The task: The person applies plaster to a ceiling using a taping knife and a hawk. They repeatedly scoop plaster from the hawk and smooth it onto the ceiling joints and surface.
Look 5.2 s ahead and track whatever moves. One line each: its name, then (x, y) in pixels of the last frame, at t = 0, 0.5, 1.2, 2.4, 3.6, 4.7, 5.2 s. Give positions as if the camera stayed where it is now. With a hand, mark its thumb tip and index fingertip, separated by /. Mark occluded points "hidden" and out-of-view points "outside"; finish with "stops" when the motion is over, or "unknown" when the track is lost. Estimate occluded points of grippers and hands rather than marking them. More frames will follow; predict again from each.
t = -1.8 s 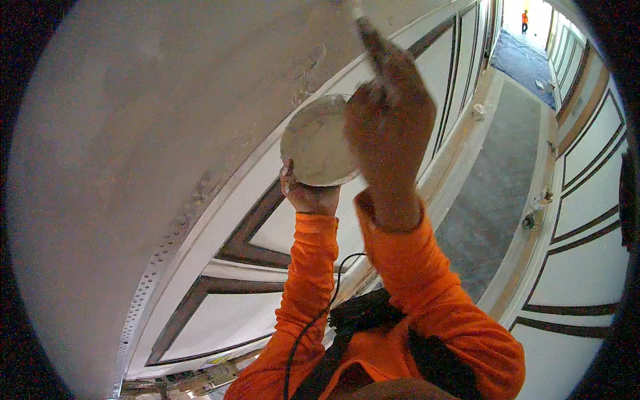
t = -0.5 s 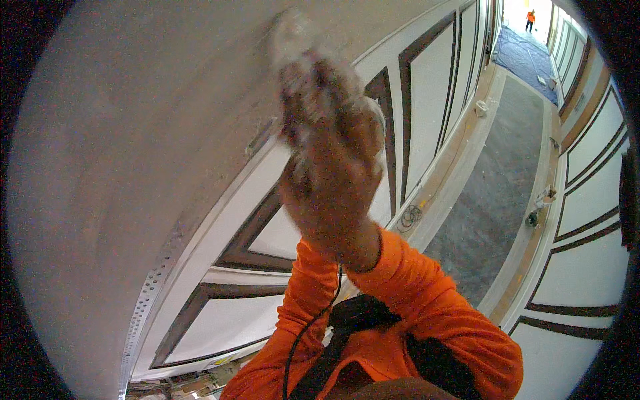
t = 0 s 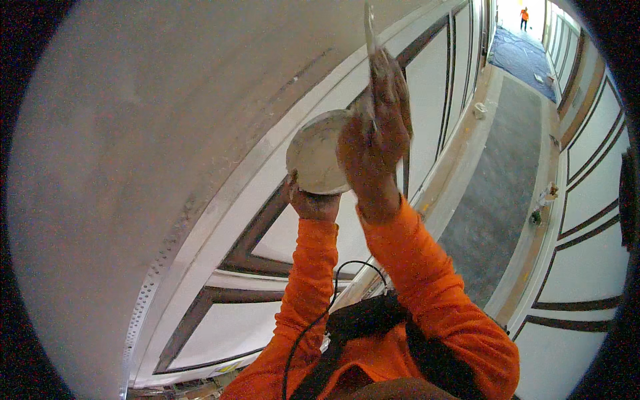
round plaster bowl: hidden hidden (317, 166) (320, 175) (320, 180) (305, 187) (338, 165)
flat plaster scraper blade: (372, 42) (381, 63) (326, 109) (299, 138) (278, 161) (316, 129) (276, 172)
right hand: (322, 118)/(334, 73) (365, 107)/(379, 67) (316, 163)/(306, 118) (337, 168)/(323, 138) (318, 190)/(304, 155) (317, 182)/(304, 135) (302, 194)/(299, 151)

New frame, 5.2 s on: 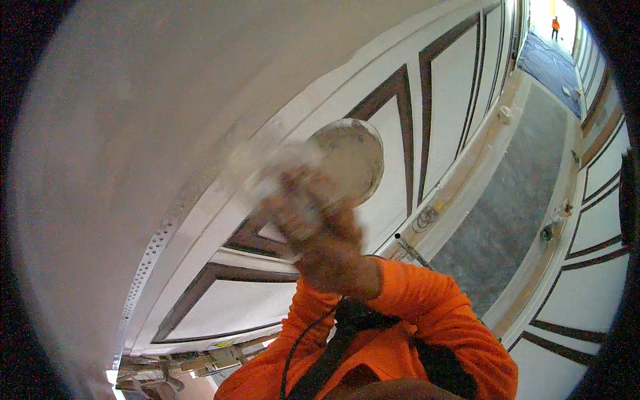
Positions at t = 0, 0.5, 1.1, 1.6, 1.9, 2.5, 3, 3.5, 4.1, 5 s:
round plaster bowl: (346, 160) (348, 158) (352, 155) (367, 146) (376, 141) (394, 131) (413, 94) (422, 92) (390, 83) (418, 80)
flat plaster scraper blade: (272, 170) (281, 51) (457, 6) (347, 11) (260, 139) (358, 74) (368, 75) (393, 47) (439, 46) (389, 29)
left hand: (301, 186)/(309, 164) (306, 182)/(320, 156) (314, 173)/(325, 150) unknown
right hand: (297, 192)/(294, 153) (332, 136)/(300, 83) (452, 18)/(452, 9) (372, 84)/(355, 30) (301, 188)/(270, 138) (365, 107)/(353, 80) (380, 107)/(374, 74) (396, 77)/(404, 40) (446, 57)/(450, 46) (414, 61)/(413, 27)

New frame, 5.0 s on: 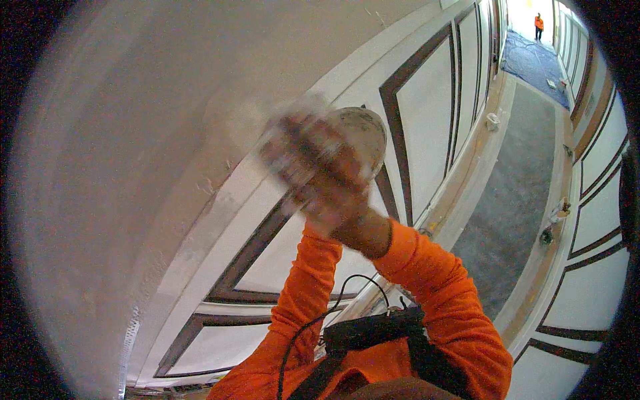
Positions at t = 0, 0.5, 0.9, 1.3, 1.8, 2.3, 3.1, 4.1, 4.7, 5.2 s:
round plaster bowl: (358, 140) (347, 146) (328, 165) (265, 212) (257, 233) (282, 217) (271, 234) (307, 200) (310, 202) (313, 203)
flat plaster scraper blade: (272, 128) (259, 126) (384, 77) (287, 168) (287, 207) (291, 209) (202, 247) (198, 238) (274, 196) (217, 208)
left hand: (307, 167)/(319, 144) (305, 168)/(318, 146) (294, 184)/(310, 161) (250, 234)/(259, 210) (230, 260)/(238, 236) (248, 241)/(262, 215) (251, 247)/(261, 218) (260, 237)/(276, 209) unknown
right hand: (315, 153)/(296, 120) (268, 182)/(245, 146) (380, 110)/(386, 92) (266, 226)/(271, 207) (249, 236)/(246, 222) (282, 226)/(280, 193) (218, 285)/(192, 253) (231, 275)/(209, 246) (283, 230)/(285, 210) (225, 250)/(208, 229)

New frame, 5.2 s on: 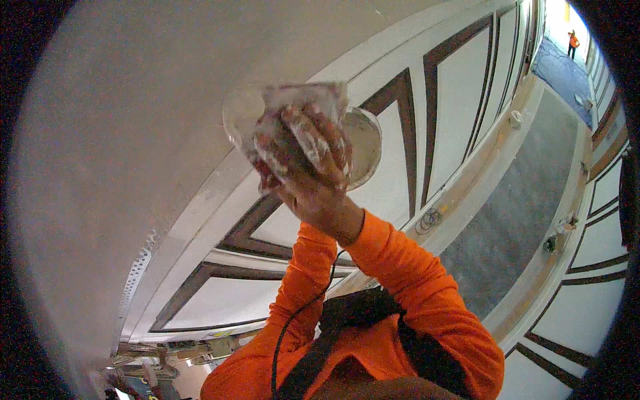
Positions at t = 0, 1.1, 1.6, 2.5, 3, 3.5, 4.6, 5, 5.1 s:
round plaster bowl: (358, 146) (338, 167) (364, 147) (366, 141) (358, 143) (364, 140) (320, 174) (306, 178) (314, 181)
flat plaster scraper blade: (280, 115) (342, 60) (431, 21) (437, 9) (465, 0) (464, 26) (341, 33) (289, 93) (276, 91)
left hand: (330, 170)/(316, 152) (312, 177)/(327, 154) (325, 162)/(338, 142) (327, 155)/(344, 134) (322, 161)/(334, 140) (328, 155)/(341, 135) (281, 191)/(299, 169) (278, 191)/(295, 166) (277, 184)/(298, 162)
right hand: (276, 168)/(269, 134) (323, 118)/(315, 72) (416, 48)/(426, 9) (404, 39)/outside (451, 39)/(469, 5) (453, 43)/(461, 9) (322, 94)/(337, 55) (282, 153)/(266, 130) (279, 146)/(262, 127)

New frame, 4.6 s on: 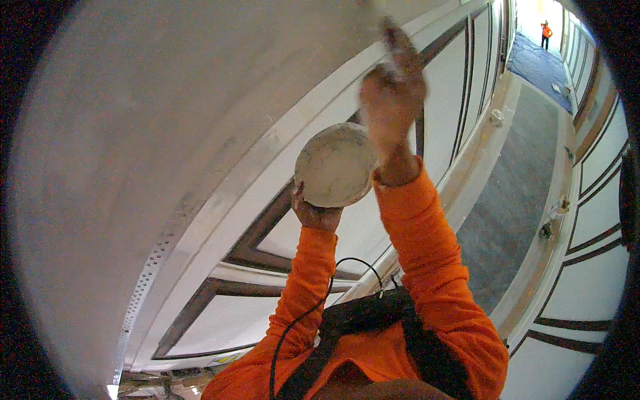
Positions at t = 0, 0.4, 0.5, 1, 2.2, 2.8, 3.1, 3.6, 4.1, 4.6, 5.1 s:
round plaster bowl: (336, 166) (324, 170) (331, 173) (372, 143) (339, 152) (303, 205) (308, 204) (277, 233) (279, 232) (282, 220) (299, 213)
flat plaster scraper blade: (380, 22) (330, 71) (308, 75) (307, 92) (238, 203) (381, 68) (182, 251) (317, 171) (323, 135) (374, 82) (365, 54)
left hand: (299, 185)/(313, 164) (296, 185)/(311, 160) (293, 179)/(313, 156) (321, 157)/(335, 140) (302, 173)/(316, 152) (269, 227)/(281, 201) (253, 234)/(267, 208) (242, 254)/(256, 227) (242, 253)/(257, 225) (249, 243)/(262, 218) (261, 234)/(281, 206)
right hand: (362, 71)/(377, 38) (319, 128)/(309, 103) (308, 129)/(296, 107) (315, 142)/(315, 94) (263, 270)/(236, 241) (358, 106)/(365, 65) (207, 273)/(171, 266) (298, 181)/(304, 146) (303, 183)/(311, 153) (339, 133)/(340, 94) (345, 93)/(361, 52)

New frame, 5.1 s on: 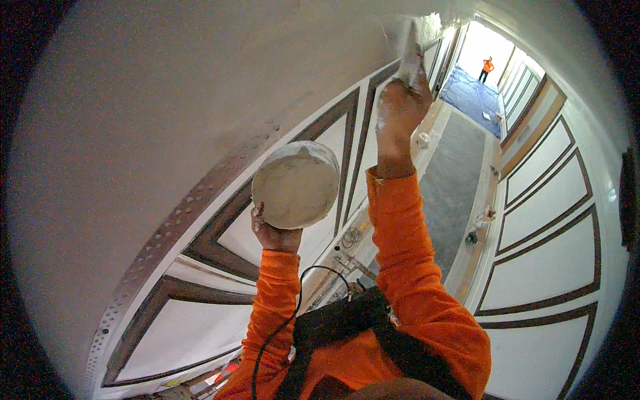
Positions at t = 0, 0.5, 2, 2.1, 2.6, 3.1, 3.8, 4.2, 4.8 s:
round plaster bowl: (295, 186) (289, 193) (250, 295) (251, 305) (260, 327) (236, 332) (206, 347) (217, 344) (250, 350)
flat plaster scraper blade: (409, 56) (384, 103) (231, 292) (265, 316) (229, 299) (219, 319) (207, 336) (196, 330) (220, 324)
left hand: (256, 206)/(271, 181) (252, 218)/(265, 190) (245, 321)/(228, 304) (244, 339)/(230, 313) (247, 352)/(234, 331) (233, 358)/(217, 345) (205, 368)/(190, 348) (207, 366)/(197, 342) (210, 359)/(218, 334)
right hand: (387, 76)/(404, 54) (403, 136)/(400, 111) (252, 288)/(235, 289) (274, 297)/(261, 306) (251, 289)/(222, 298) (230, 305)/(206, 310) (225, 337)/(198, 336) (206, 330)/(182, 324) (235, 341)/(224, 319)

